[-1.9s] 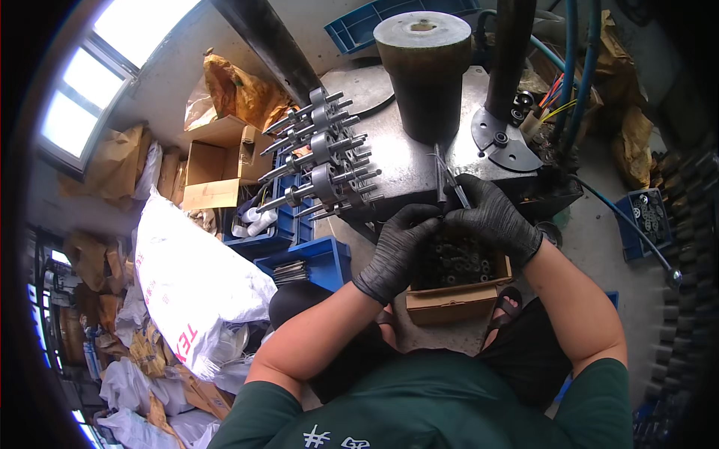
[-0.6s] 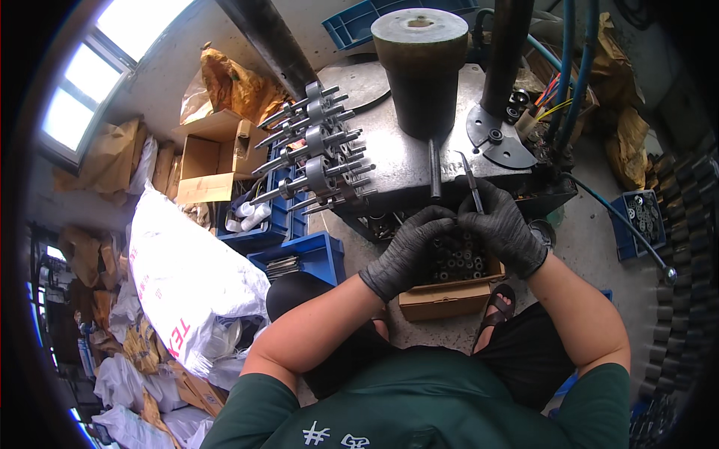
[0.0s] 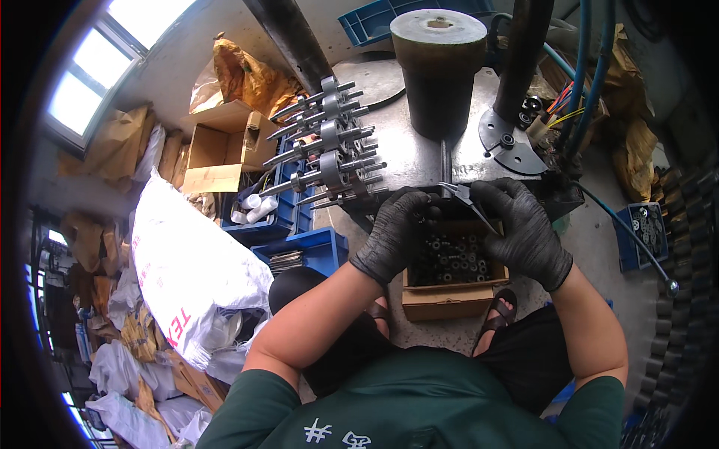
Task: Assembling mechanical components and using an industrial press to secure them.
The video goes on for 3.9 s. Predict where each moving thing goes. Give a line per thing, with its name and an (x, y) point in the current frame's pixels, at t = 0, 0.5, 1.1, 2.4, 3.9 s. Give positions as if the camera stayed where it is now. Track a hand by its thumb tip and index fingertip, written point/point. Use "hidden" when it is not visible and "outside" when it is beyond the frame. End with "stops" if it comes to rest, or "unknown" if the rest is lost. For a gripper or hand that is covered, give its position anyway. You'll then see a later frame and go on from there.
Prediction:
bent-nose snap ring pliers: (462, 195) (457, 205) (449, 190) (382, 132) (473, 186)
left hand: (425, 197)/(431, 198) (422, 197)/(428, 197) (428, 205)/(430, 200) (423, 241)/(429, 219) (423, 206)/(427, 197)
right hand: (490, 234)/(475, 186) (483, 227)/(468, 194) (466, 218)/(457, 187) (386, 144)/(381, 129) (481, 226)/(476, 181)

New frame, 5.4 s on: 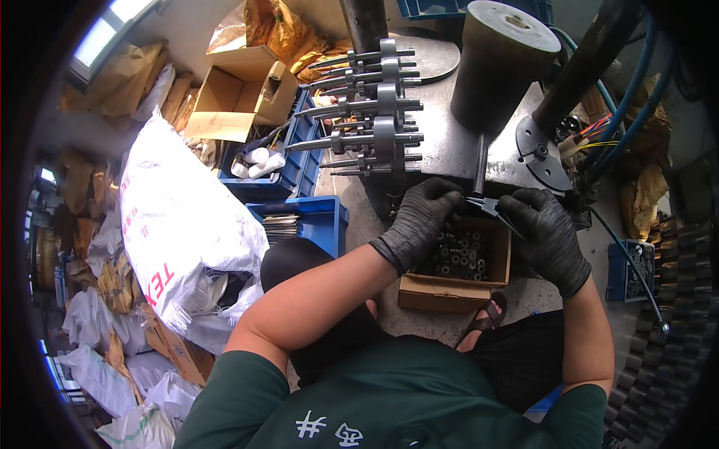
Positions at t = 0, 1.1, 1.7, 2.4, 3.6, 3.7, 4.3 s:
bent-nose snap ring pliers: (490, 207) (454, 127) (425, 117) (420, 115) (493, 144) (503, 150) (506, 156)
left hand: (458, 195)/(461, 194) (442, 217)/(461, 199) (437, 225)/(442, 209) (431, 227)/(438, 208) (448, 215)/(455, 194) (449, 210)/(456, 189) (455, 165)/(484, 174)
right hand: (513, 232)/(505, 201) (452, 141)/(450, 135) (430, 141)/(428, 134) (427, 138)/(430, 131) (488, 159)/(492, 137) (502, 168)/(508, 145) (516, 165)/(524, 153)

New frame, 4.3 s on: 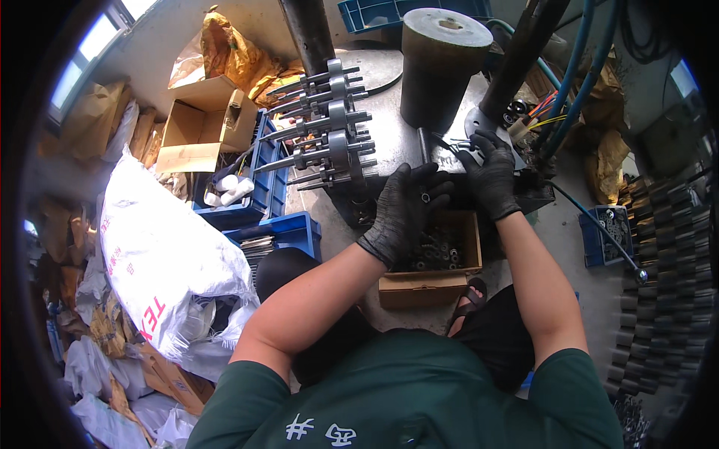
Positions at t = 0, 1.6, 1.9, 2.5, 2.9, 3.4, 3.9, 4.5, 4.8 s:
left hand: (407, 164)/(436, 168) (448, 170)/(453, 160) (431, 178)/(436, 170) (475, 243)/(478, 228) (472, 247)/(479, 233) (387, 193)/(398, 189) (320, 170)/(332, 159) (328, 156)/(335, 141) (353, 151)/(353, 142)

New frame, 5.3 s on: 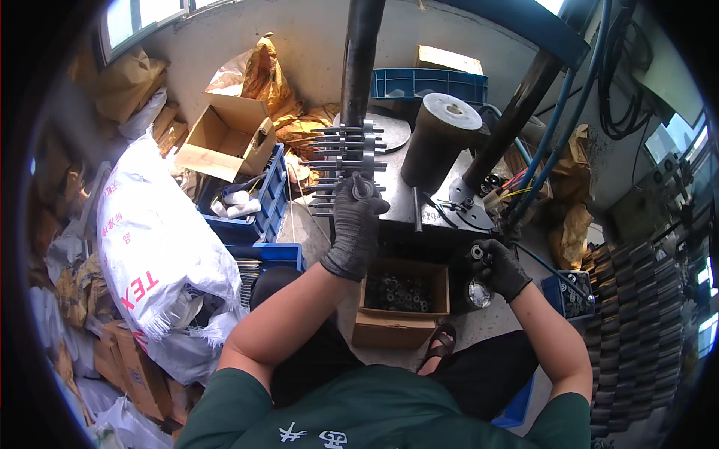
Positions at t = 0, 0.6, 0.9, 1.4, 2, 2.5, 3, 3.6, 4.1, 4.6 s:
steel rotor shaft assembly: (362, 192) (415, 268) (404, 258) (403, 242) (410, 243) (422, 248) (417, 224) (421, 265) (421, 262) (436, 266)
dark steel rod: (417, 210) (417, 210) (411, 209) (387, 205) stops
tall steel bushing: (476, 254) (462, 234) (454, 225) (443, 211) stops
left hand: (387, 198)/(381, 185) (425, 277)/(425, 273) (414, 267)/(417, 262) (417, 251)/(415, 246) (420, 249)/(419, 246) (430, 252)/(432, 251) (418, 237)/(419, 223) (423, 268)/(433, 230) (425, 263)/(433, 229) (435, 271)/(449, 234)
right hand: (483, 244)/(479, 245) (429, 209)/(430, 199) (422, 208)/(426, 196) (435, 217)/(440, 206) (474, 206)/(473, 201) (482, 209)/(483, 205) (430, 233)/(435, 195) (447, 233)/(465, 192) (445, 235)/(461, 197) (463, 227)/(467, 202)

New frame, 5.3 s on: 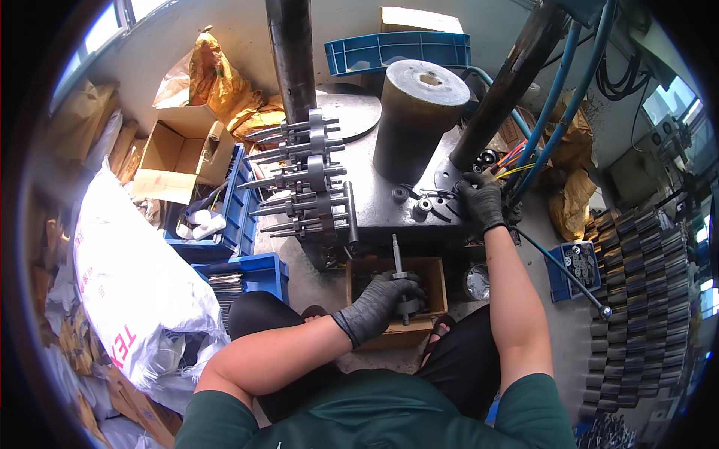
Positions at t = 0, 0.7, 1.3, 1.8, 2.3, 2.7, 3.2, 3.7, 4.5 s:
steel rotor shaft assembly: (401, 285) (407, 283) (421, 261) (423, 248) (422, 209) (459, 50) (454, 56) stops
small shiny steel sleeve: hidden (472, 188) (483, 102) (460, 84) (460, 84) (460, 84) hidden hidden hidden
blue press lever with ball knob: (559, 266) (559, 266) (559, 266) (559, 266) (559, 266) (559, 266) (559, 266) (560, 270) (547, 281)
left hand: (416, 286)/(419, 281) (421, 288)/(425, 284) (429, 278)/(435, 264) (435, 264)/(437, 248) (430, 238)/(429, 202) (469, 65)/(462, 40) (467, 69)/(462, 47) (469, 68)/(463, 47) (462, 70)/(451, 47)
right hand: (462, 183)/(465, 177) (460, 187)/(464, 183) (483, 107)/(485, 104) (481, 131)/(482, 121) (451, 266)/(443, 251) (430, 305)/(423, 294) (448, 330)/(443, 316) (569, 314)/(566, 297) (554, 329)/(558, 329)

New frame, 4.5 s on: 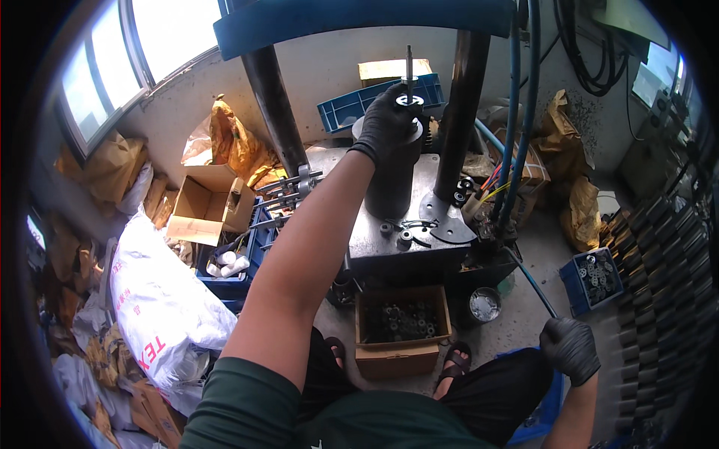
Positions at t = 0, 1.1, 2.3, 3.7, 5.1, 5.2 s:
right hand: (545, 334)/(551, 334) (550, 329)/(557, 331) (552, 332)/(548, 321) (551, 328)/(545, 318) (557, 318)/(552, 309) (558, 315)/(552, 305)

